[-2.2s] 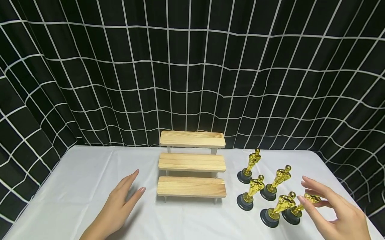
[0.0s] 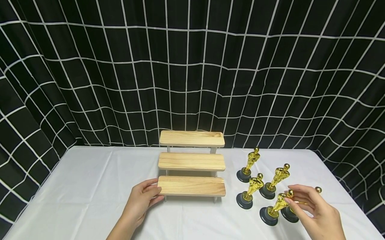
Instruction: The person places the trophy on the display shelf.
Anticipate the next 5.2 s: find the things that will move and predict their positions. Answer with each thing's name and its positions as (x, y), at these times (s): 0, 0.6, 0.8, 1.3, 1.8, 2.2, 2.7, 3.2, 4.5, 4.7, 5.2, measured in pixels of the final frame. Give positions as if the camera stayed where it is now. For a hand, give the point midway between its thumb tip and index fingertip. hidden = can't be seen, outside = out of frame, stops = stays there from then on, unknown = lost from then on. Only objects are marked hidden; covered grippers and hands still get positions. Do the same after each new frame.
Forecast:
gold statuette trophy with black base: (277, 208) (277, 209) (277, 208) (272, 206) (253, 197) (238, 185) (222, 160) (206, 146) (183, 119) stops
right hand: (286, 187) (286, 187) (285, 186) (280, 185) (263, 178) (248, 165) (234, 142) (217, 129) (192, 102) (191, 101) (189, 104)

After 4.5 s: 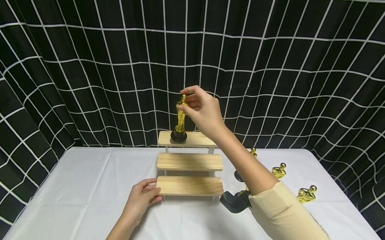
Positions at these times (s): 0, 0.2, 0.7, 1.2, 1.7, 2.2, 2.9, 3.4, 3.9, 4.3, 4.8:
right hand: (190, 102) (189, 102) (187, 104) (188, 104) (196, 105) (201, 112) (213, 132) (224, 141) (234, 148) (242, 152) (248, 158)

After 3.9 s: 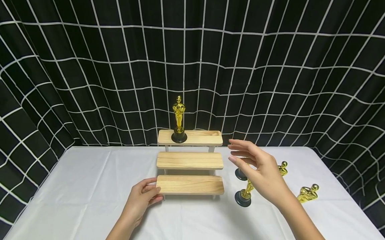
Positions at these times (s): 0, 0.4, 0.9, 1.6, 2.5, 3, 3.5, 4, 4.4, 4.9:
gold statuette trophy with black base: (249, 189) (249, 189) (249, 189) (249, 189) (249, 189) (247, 191) (246, 187) (244, 177) (243, 166) (238, 149)
right hand: (234, 147) (243, 151) (249, 157) (252, 164) (254, 170) (255, 170) (253, 166) (251, 157) (251, 146) (245, 132)

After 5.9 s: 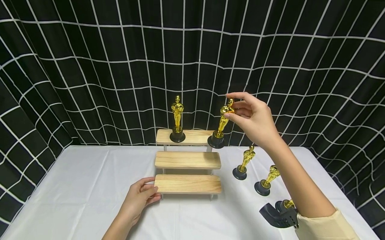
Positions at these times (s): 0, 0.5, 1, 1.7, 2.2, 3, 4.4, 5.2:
gold statuette trophy with black base: (223, 124) (214, 118) (206, 118) stops
right hand: (231, 108) (222, 102) (214, 102) (212, 104) (214, 105) (227, 117) (270, 151) (299, 162)

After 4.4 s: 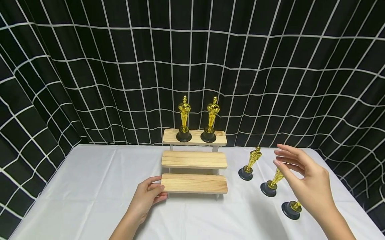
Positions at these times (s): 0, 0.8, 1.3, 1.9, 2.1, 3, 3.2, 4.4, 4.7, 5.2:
gold statuette trophy with black base: (300, 203) (300, 203) (300, 203) (302, 202) (302, 201) (299, 198) (295, 193) (246, 163) (234, 159) (216, 150)
right hand: (277, 151) (306, 163) (308, 172) (307, 180) (308, 181) (307, 176) (302, 172) (253, 145) (242, 141) (224, 133)

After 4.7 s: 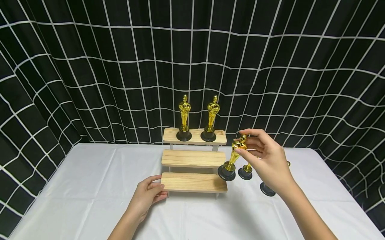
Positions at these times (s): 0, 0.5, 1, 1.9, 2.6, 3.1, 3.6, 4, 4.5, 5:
gold statuette trophy with black base: (234, 158) (216, 149) (203, 145) (185, 143) (182, 142) stops
right hand: (242, 140) (224, 132) (212, 128) (194, 126) (190, 126) (190, 126) (200, 129) (211, 133) (227, 141) (246, 148)

